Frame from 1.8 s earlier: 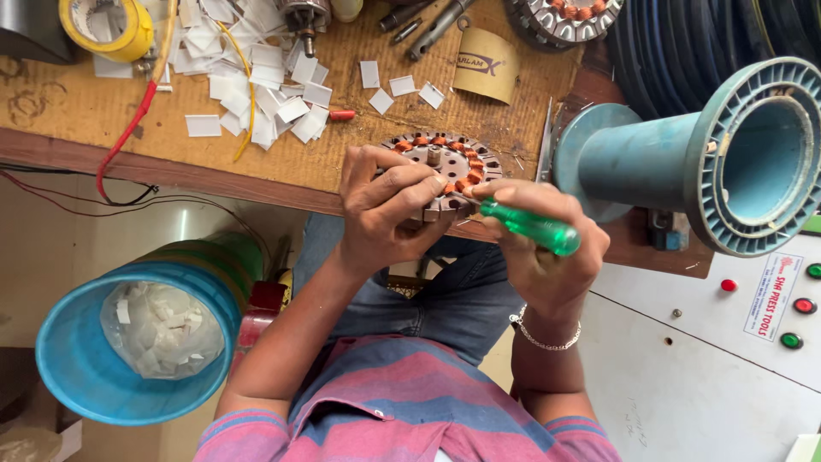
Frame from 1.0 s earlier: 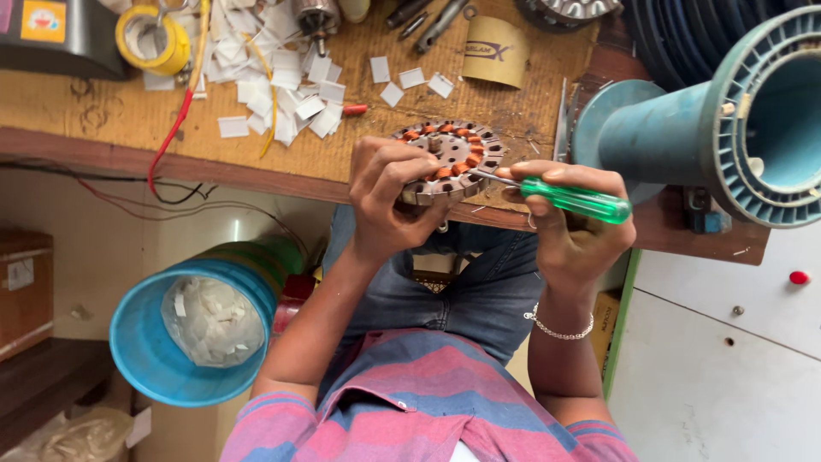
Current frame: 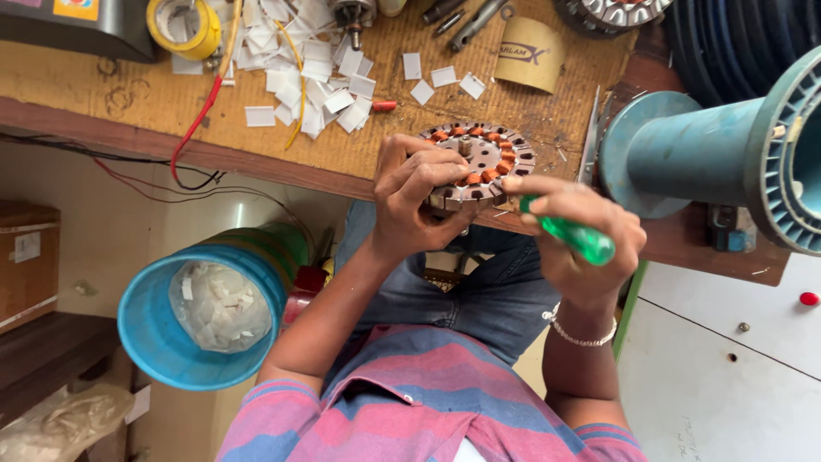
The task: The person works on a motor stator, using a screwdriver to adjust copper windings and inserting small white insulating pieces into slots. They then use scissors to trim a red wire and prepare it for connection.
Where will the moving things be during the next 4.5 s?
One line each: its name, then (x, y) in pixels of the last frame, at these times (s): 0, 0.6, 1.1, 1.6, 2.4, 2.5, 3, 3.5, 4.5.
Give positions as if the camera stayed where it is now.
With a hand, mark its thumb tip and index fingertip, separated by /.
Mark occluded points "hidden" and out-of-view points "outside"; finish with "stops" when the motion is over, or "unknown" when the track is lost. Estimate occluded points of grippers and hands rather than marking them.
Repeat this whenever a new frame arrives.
copper-wound motor stator with shaft: (472, 163) (480, 170) (484, 166) (481, 162) (474, 163) (479, 167) (495, 113) (503, 116) (482, 89)
green-handled screwdriver: (559, 226) (619, 191) (600, 180) (596, 175) (579, 156) (593, 163) (647, 198) (638, 160) (637, 191)
left hand: (481, 198)/(460, 174) (480, 201)/(464, 175) (487, 203)/(467, 173) (483, 199)/(466, 167) (475, 193)/(455, 165) (479, 193)/(459, 161) (486, 124)/(485, 58) (498, 132)/(496, 61) (488, 115)/(469, 54)
right hand: (516, 201)/(539, 195) (614, 193)/(629, 168) (601, 185)/(612, 158) (584, 172)/(600, 149) (556, 162)/(573, 130) (570, 164)/(589, 138) (650, 207)/(649, 175) (638, 166)/(659, 133) (618, 188)/(636, 171)

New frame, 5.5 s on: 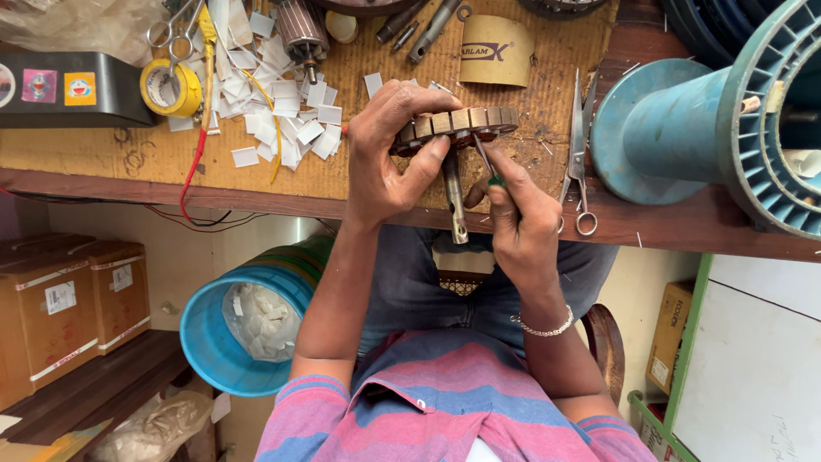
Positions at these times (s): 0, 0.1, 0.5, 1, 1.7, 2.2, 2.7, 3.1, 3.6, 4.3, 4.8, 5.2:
copper-wound motor stator with shaft: (453, 130) (452, 128) (450, 127) (441, 130) (434, 140) (442, 143) (444, 142) (442, 141) stops
green-handled screwdriver: (494, 181) (489, 181) (488, 181) (478, 177) (446, 169) (485, 191) (488, 194) (484, 193) (483, 191) (489, 189) (465, 160) (462, 158)
left hand: (439, 143)/(449, 105) (438, 142)/(448, 104) (437, 144)/(445, 105) (458, 145)/(444, 113) (452, 155)/(434, 121) (445, 158)/(440, 127) (445, 154)/(442, 129) (449, 152)/(442, 127) (450, 153)/(439, 130) (450, 152)/(438, 125) (449, 146)/(435, 122) (446, 146)/(431, 124)
right hand: (489, 182)/(489, 144) (484, 183)/(487, 147) (482, 184)/(483, 146) (476, 182)/(481, 147) (495, 189)/(474, 156) (498, 193)/(496, 162) (495, 191)/(484, 156) (498, 188)/(485, 158) (496, 186)/(486, 155) (508, 188)/(492, 155) (504, 200)/(481, 151) (494, 187)/(476, 146)

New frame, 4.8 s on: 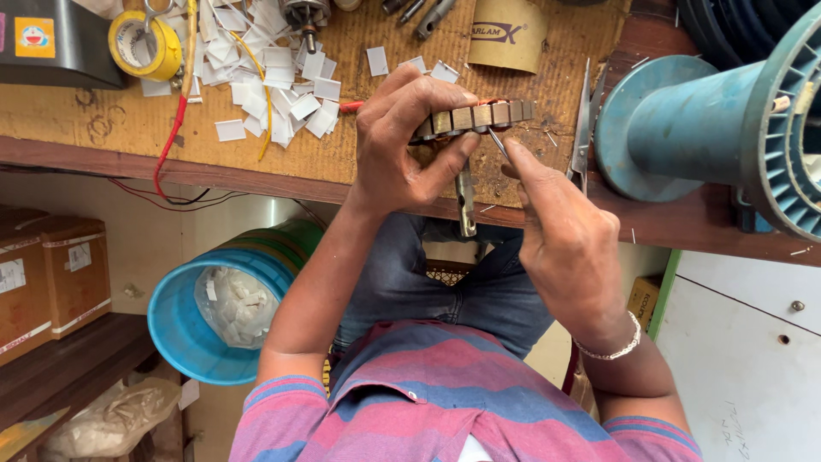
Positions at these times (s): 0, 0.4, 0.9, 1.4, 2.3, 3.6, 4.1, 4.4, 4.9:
copper-wound motor stator with shaft: (470, 119) (465, 122) (460, 130) (463, 130) (462, 125) (481, 196) (461, 210) (446, 222) (447, 214)
green-handled screwdriver: (503, 150) (498, 147) (494, 148) (494, 146) (488, 143) (567, 196) (498, 176) stops
left hand: (474, 132)/(463, 105) (471, 132)/(460, 107) (470, 141)/(459, 114) (471, 144)/(468, 115) (472, 144)/(468, 107) (476, 225)/(474, 192) (476, 236)/(456, 171) (461, 235)/(442, 177) (433, 205)/(447, 190)
right hand: (528, 195)/(512, 141) (517, 179)/(506, 134) (517, 171)/(504, 138) (529, 178)/(507, 144) (534, 178)/(500, 140) (549, 184)/(558, 153) (570, 179)/(565, 171) (567, 182)/(561, 179) (565, 186)/(555, 178)

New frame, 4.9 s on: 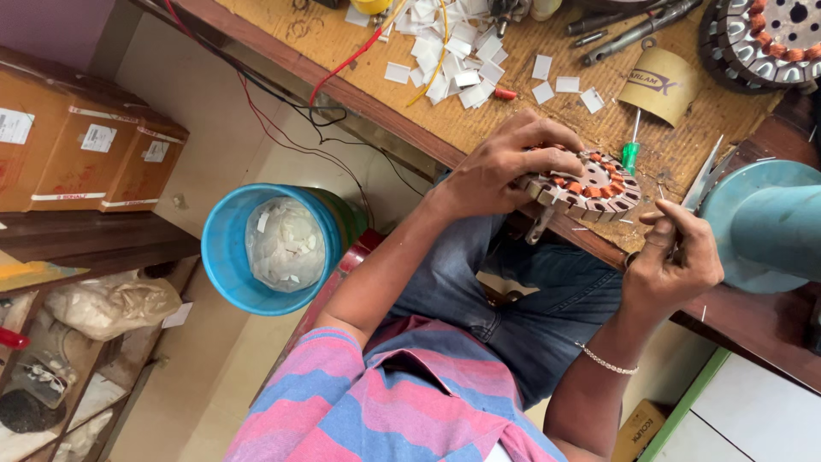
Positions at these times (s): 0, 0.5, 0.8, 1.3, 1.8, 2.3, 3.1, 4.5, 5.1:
copper-wound motor stator with shaft: (579, 181) (588, 154) (602, 146) stops
small white insulating piece: hidden hidden hidden (418, 56) (445, 171) (504, 279) (511, 290) (533, 300) (527, 293)
left hand: (543, 189)/(576, 170) (571, 162)/(596, 128) (513, 128)/(502, 71) (425, 71)/(424, 38) (442, 170)/(433, 168) (495, 278)/(497, 274) (505, 289)/(506, 290) (532, 306)/(532, 300) (525, 294)/(518, 298)
right hand: (667, 216)/(660, 207) (659, 221)/(652, 209) (662, 222)/(656, 210) (667, 224)/(659, 211) (671, 238)/(662, 236) (508, 284)/(516, 276) (512, 293)/(517, 294) (539, 298)/(532, 293) (528, 303)/(529, 293)

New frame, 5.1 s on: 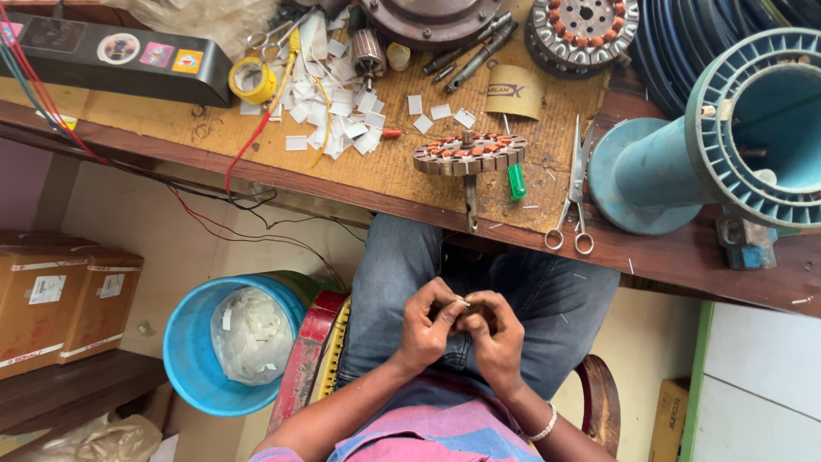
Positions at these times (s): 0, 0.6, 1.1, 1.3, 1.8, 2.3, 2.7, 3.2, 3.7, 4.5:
copper-wound motor stator with shaft: (470, 153) (470, 153) (470, 153) (470, 153) (470, 153) (493, 151) (486, 149) (491, 149) (486, 159) (470, 196)
small white insulating piece: (463, 302) (468, 301) (464, 304) (464, 303) (517, 260) (510, 157) (493, 146) (488, 154) (483, 161) hidden
left hand: (461, 303)/(456, 309) (463, 306)/(459, 297) (456, 303)/(452, 303) (462, 303)/(460, 302) (448, 249)/(450, 209) (483, 169)/(476, 140) (481, 164)/(468, 129) (483, 165)/(466, 138) (473, 178)/(466, 144) (472, 210)/(467, 180)
right hand: (467, 311)/(466, 302) (475, 310)/(479, 306) (467, 310)/(468, 301) (467, 310)/(468, 304) (522, 262)/(529, 266) (516, 159)/(524, 159) (506, 147)/(503, 148) (504, 153)/(495, 150) (484, 160)/(514, 135) (483, 208)/(491, 172)

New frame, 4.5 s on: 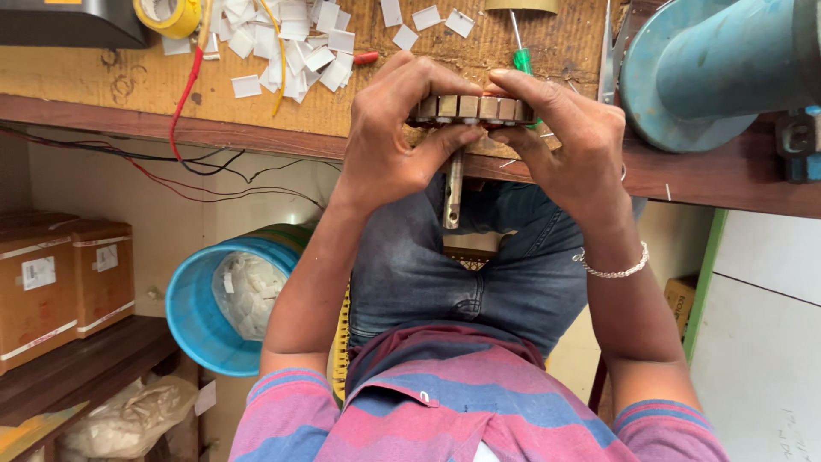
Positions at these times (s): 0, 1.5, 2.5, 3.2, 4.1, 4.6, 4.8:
copper-wound motor stator with shaft: (472, 109) (468, 95) (552, 121) (519, 143) (504, 187) (510, 181) (511, 185)
left hand: (477, 133)/(469, 91) (406, 60)/(437, 63) (455, 201)/(436, 162) (471, 188)/(449, 153) (464, 192)/(424, 153) (479, 217)/(485, 165) (478, 214)/(481, 180)
right hand: (491, 127)/(502, 75) (473, 151)/(473, 127) (568, 115)/(527, 89) (569, 128)/(521, 104) (550, 154)/(505, 158) (548, 120)/(525, 110) (543, 119)/(521, 110)

